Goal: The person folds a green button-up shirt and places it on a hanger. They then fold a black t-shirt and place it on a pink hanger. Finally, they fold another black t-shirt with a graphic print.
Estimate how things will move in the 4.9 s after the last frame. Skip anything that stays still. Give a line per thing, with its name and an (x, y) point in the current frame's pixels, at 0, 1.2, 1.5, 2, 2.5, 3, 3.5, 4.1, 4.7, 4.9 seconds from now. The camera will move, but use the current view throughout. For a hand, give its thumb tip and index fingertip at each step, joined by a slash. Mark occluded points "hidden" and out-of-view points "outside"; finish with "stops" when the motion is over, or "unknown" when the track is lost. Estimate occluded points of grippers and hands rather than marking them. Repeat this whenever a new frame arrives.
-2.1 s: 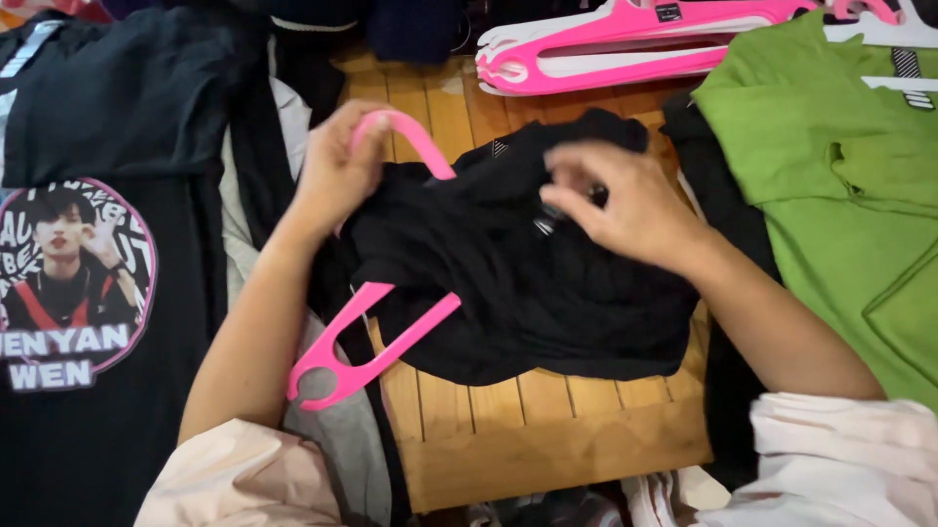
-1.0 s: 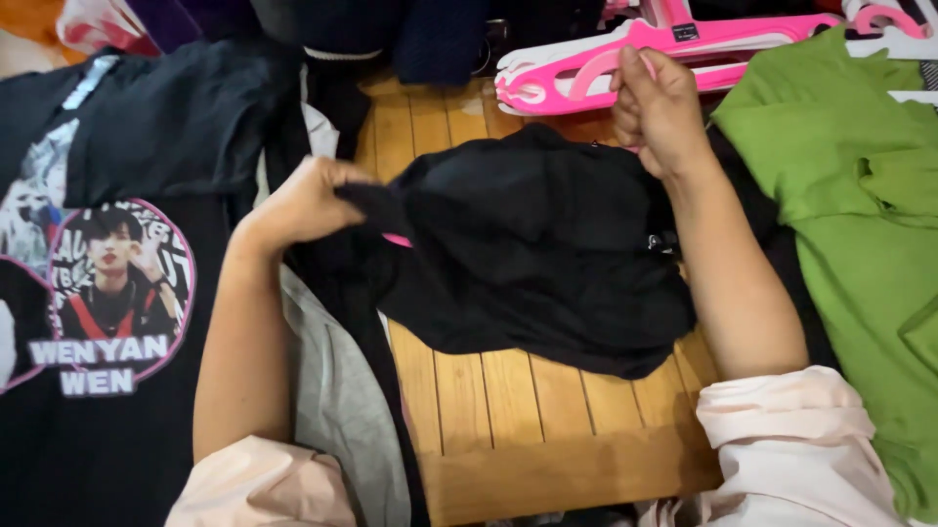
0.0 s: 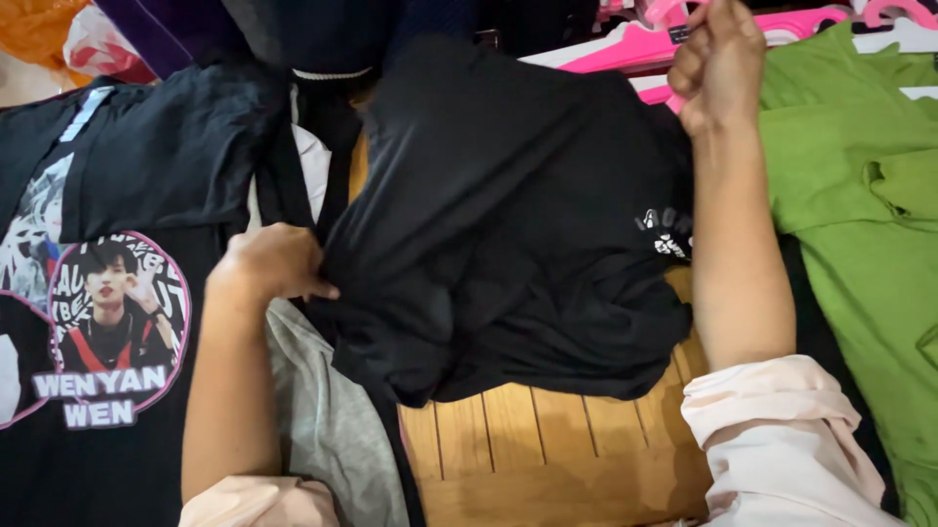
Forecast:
black t-shirt with small white logo: (513, 234) (506, 237) (499, 241) (519, 281) (512, 286) (515, 237) (507, 210) (503, 258) (487, 215) (495, 212)
pink plastic hanger: (674, 95) (653, 128) (626, 137) (607, 173) (562, 166) (455, 91) (419, 57) (548, 131) (554, 33) (556, 23)
left hand: (336, 297)/(307, 286) (334, 194)/(294, 222) (344, 196)/(317, 169) (412, 200)/(397, 213) (420, 203)/(398, 194) (330, 159)/(302, 156) (308, 146)/(276, 149) (346, 154)/(349, 143) (241, 131)/(240, 157) (292, 177)/(278, 121)
right hand: outside/(704, 22) outside/(715, 43) (679, 3)/(674, 29) (624, 32)/(606, 76) (578, 69)/(570, 78) (709, 133)/(713, 131) (773, 110)/(788, 98) (649, 140)/(652, 111) (641, 60)/(651, 38) (650, 47)/(664, 25)

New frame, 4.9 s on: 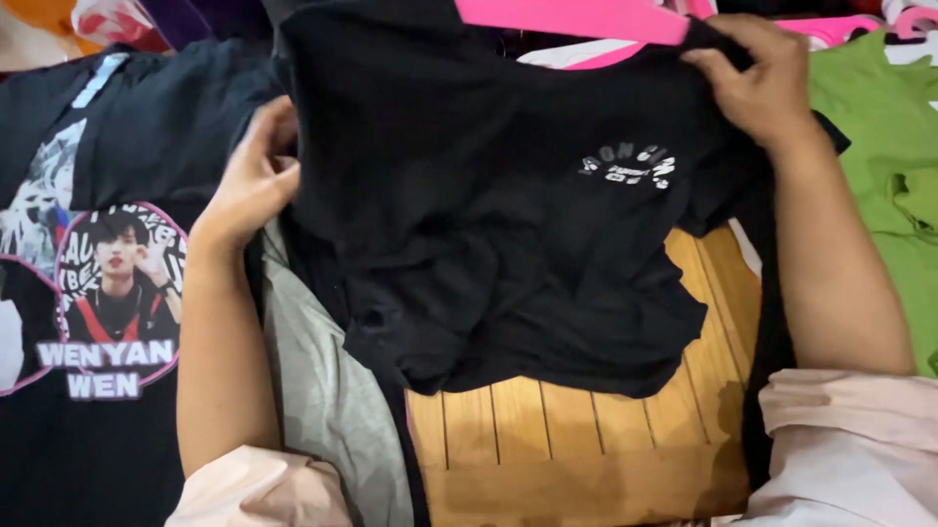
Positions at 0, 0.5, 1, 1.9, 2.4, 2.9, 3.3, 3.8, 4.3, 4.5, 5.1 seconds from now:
black t-shirt with small white logo: (513, 205) (520, 209) (506, 202) (524, 241) (533, 236) (527, 245) (542, 226) (545, 224) (559, 220) stops
pink plastic hanger: (594, 15) (633, 14) (662, 20) (555, 90) stops
left hand: (314, 157)/(303, 99) (308, 130)/(300, 117) (192, 123)/(179, 137) (281, 191)/(258, 195) (223, 147)/(218, 181) (312, 212)/(264, 244) (343, 155)/(340, 177) (311, 149)/(319, 166) (288, 154)/(291, 153) (323, 168)/(319, 205) (344, 208)/(301, 233)
right hand: (685, 46)/(701, 24) (717, 41)/(732, 20) (747, 65)/(770, 40) (694, 198)/(738, 212) (876, 144)/(896, 148) (722, 231)/(758, 257) (742, 123)/(734, 122) (749, 158)/(808, 174) (863, 88)/(872, 97) (771, 166)/(818, 183) (771, 194)/(764, 187)

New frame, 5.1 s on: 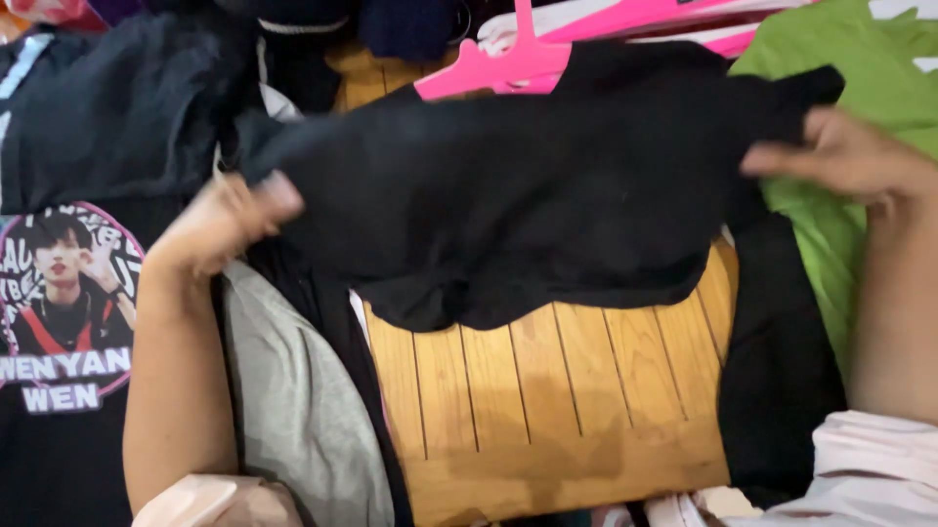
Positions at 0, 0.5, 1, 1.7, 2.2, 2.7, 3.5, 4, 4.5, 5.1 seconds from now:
black t-shirt with small white logo: (528, 198) (538, 207) (531, 238) (558, 321) (538, 245) (524, 200) (506, 177) (569, 158) (859, 213) (910, 166)
pink plastic hanger: (520, 63) (520, 63) (520, 63) (520, 63) (520, 63) (523, 69) (531, 23) outside outside outside
left hand: (302, 198)/(257, 228) (293, 191)/(237, 209) (186, 216)/(185, 241) (174, 425)/(167, 446) (243, 132)/(251, 150) (356, 155)/(300, 110) (282, 113)/(286, 120) (266, 60)/(270, 102) (642, 38)/(631, 63) (784, 19)/(773, 31)
right hand: (747, 163)/(741, 156) (750, 165)/(781, 178) (861, 157)/(849, 165) outside (824, 72)/(822, 64) (670, 85)/(724, 26) (721, 40)/(733, 13) outside/(881, 5) outside outside

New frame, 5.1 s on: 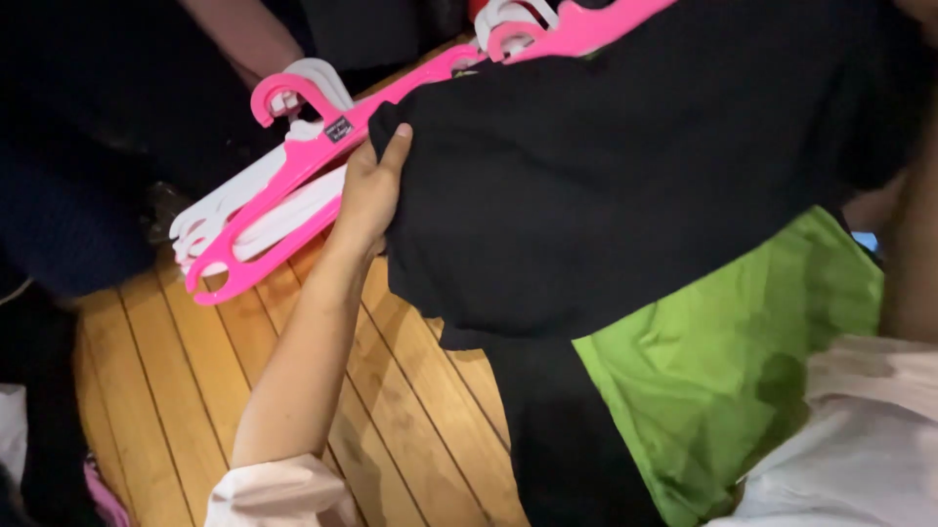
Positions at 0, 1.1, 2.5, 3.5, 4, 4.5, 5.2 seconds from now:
black t-shirt with small white logo: (616, 168) (570, 173) (560, 151) (575, 152) (690, 219) (696, 265) (657, 322)
pink plastic hanger: (601, 22) (579, 49) stops
left hand: (404, 128)/(415, 131) (430, 282)/(418, 279) (301, 162)/(299, 115) (376, 186)/(313, 224) (396, 203)/(395, 224) outside/(844, 500) (620, 302)/(627, 255)
right hand: (841, 12)/outside (770, 118)/(784, 114) unknown

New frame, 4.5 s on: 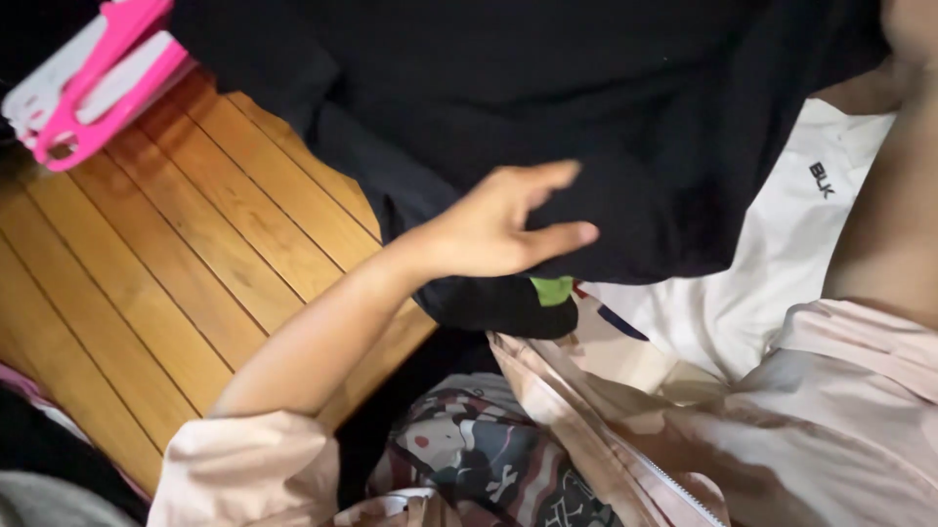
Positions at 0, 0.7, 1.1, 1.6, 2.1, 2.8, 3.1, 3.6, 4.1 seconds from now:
black t-shirt with small white logo: (557, 110) (497, 135) (475, 126) (474, 101) (463, 84) (413, 65) (446, 88) (502, 116) (507, 129)
left hand: (596, 241)/(596, 177) (446, 108)/(440, 60) outside outside (215, 85)/(225, 69) (192, 85)/(215, 64) (192, 20)/(231, 54) (373, 37)/outside outside
right hand: (896, 17)/outside (583, 27)/outside outside outside outside (276, 101)/(282, 81) outside outside outside

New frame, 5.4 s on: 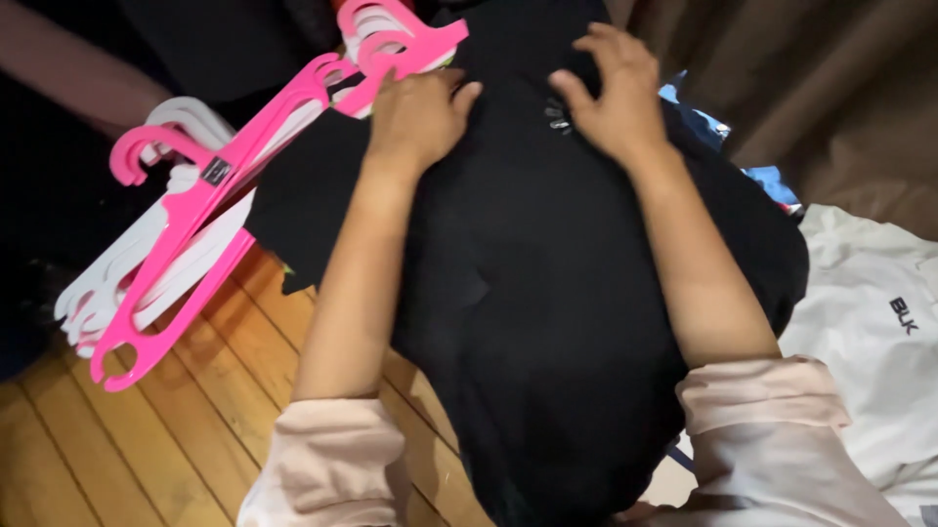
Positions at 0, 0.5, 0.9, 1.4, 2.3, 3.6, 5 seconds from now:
black t-shirt with small white logo: (550, 256) (542, 272) (547, 288) (522, 274) (512, 246) (507, 321) hidden
pink plastic hanger: (413, 56) (413, 56) (413, 56) (400, 71) (420, 60) (340, 146) hidden
left hand: (479, 86)/(464, 77) (294, 153)/(289, 152) (306, 184)/(306, 192) (292, 178)/(302, 193) (316, 189)/(312, 171) (283, 274)/(220, 219) outside
right hand: (555, 76)/(575, 46) (468, 183)/(472, 143) (431, 225)/(440, 194) (410, 69)/(408, 63) (361, 76)/(382, 59) (321, 263)/(318, 190) outside

